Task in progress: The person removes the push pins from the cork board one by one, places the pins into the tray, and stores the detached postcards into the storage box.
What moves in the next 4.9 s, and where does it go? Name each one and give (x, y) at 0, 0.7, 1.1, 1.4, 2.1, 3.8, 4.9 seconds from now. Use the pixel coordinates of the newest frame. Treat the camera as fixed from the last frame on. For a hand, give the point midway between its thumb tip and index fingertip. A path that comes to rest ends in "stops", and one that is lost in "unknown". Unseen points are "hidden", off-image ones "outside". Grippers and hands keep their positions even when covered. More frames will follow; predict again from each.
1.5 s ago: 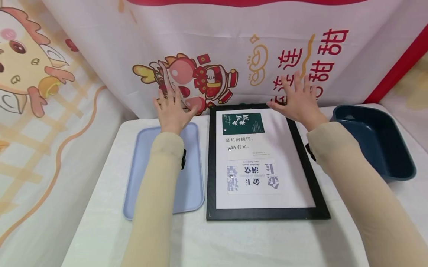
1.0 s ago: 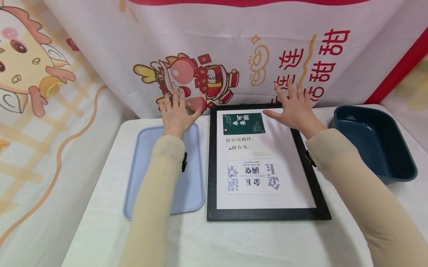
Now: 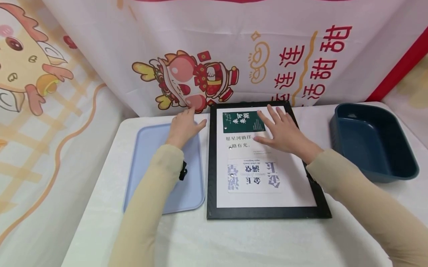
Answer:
left hand: (197, 114) (200, 126) (209, 135) (218, 144) (227, 171) (230, 177) (230, 176)
right hand: (253, 125) (249, 150) (246, 163) unknown

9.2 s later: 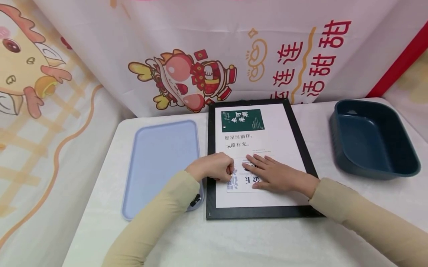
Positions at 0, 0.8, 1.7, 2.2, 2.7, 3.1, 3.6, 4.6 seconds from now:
silver push pin: hidden hidden hidden hidden hidden hidden (232, 164) (192, 139)
left hand: (226, 176) (226, 175) (228, 177) (227, 177) (227, 176) (227, 176) (228, 167) (189, 136)

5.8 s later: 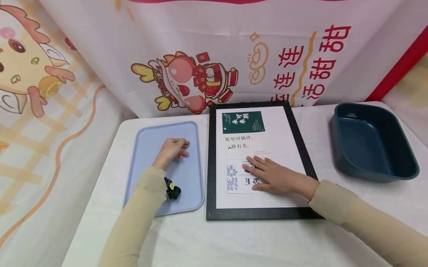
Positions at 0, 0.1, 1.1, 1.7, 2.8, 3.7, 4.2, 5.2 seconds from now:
white postcard with blue floral pattern: (253, 177) (253, 177) (253, 177) (253, 177) (253, 177) (260, 171) (273, 150) (345, 118)
left hand: (184, 142) (184, 142) (208, 134) (212, 136) stops

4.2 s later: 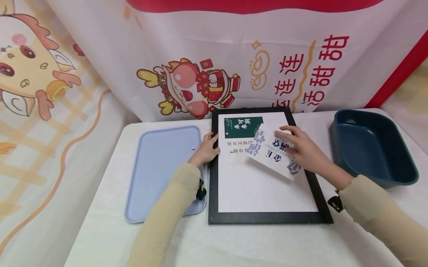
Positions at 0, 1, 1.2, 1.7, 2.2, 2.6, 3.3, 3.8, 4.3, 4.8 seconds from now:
white postcard with blue floral pattern: (275, 154) (345, 123) (359, 122) (364, 136) (360, 147) (358, 149) stops
right hand: (277, 141) (358, 114) (374, 114) (378, 131) (368, 144) (364, 149) (354, 122) (299, 116) (259, 140) (249, 154)

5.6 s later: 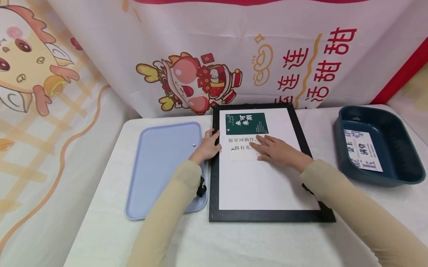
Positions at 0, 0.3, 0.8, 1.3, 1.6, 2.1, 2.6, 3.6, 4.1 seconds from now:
left hand: (216, 136) (217, 136) (231, 145) (230, 149) stops

